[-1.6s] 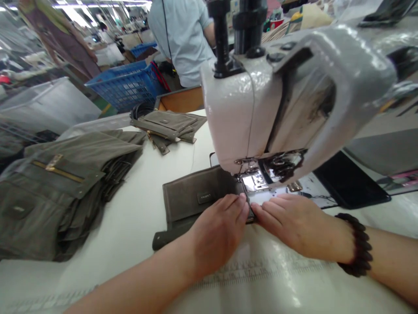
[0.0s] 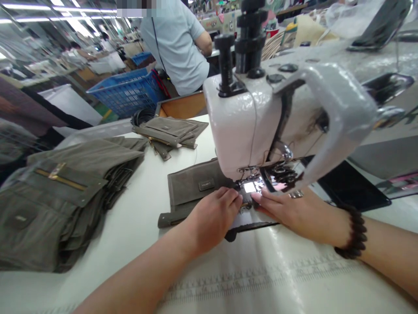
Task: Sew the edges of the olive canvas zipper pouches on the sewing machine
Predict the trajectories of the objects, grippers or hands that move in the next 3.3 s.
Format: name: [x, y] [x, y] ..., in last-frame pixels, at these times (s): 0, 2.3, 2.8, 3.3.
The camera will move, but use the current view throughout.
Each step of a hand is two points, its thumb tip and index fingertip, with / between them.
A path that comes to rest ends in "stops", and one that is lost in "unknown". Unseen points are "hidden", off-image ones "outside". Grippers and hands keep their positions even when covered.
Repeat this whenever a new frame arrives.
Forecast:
olive canvas zipper pouch: [205, 193] [204, 184] [205, 186] [203, 193]
left hand: [234, 210]/[240, 203] [237, 198]/[241, 194] [234, 205]/[240, 200] [234, 216]/[238, 211]

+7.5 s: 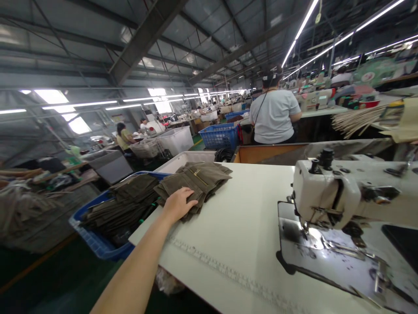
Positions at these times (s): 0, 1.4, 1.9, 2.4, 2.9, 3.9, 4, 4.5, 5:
olive canvas zipper pouch: [186, 186] outside outside outside outside outside [286, 306] outside outside
left hand: [196, 200]/[195, 193] [258, 278]/[265, 250] [263, 310]/[274, 282] [285, 300]/[297, 271] [305, 282]/[304, 270] [297, 261]/[290, 266] [298, 256]/[292, 258] [300, 264]/[291, 259] [295, 259]/[289, 259]

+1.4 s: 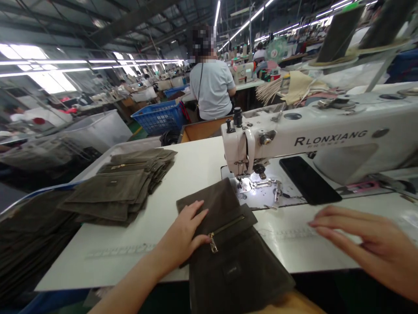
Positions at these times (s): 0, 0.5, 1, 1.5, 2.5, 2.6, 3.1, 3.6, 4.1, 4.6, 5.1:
olive canvas zipper pouch: [230, 251] [230, 265] [221, 256] [218, 267] [215, 257] [215, 251] [219, 259] [219, 256] [216, 244] [213, 234] [218, 237]
left hand: [208, 237]/[212, 212] [213, 258]/[219, 233] [213, 248]/[222, 219] [229, 224]/[232, 215] [220, 212]/[217, 219] [221, 208]/[221, 211] [223, 214]/[221, 212] [222, 211]/[220, 213] [223, 203]/[223, 205] [224, 197]/[224, 201] [230, 199]/[229, 203]
right hand: [322, 230]/[312, 225] [258, 247]/[251, 228] [241, 248]/[241, 254] [236, 236]/[250, 247] [249, 241]/[269, 251] [246, 238]/[262, 246] [247, 237]/[260, 242] [246, 237]/[259, 242] [245, 231]/[243, 217] [251, 226]/[241, 225] [249, 233]/[253, 236]

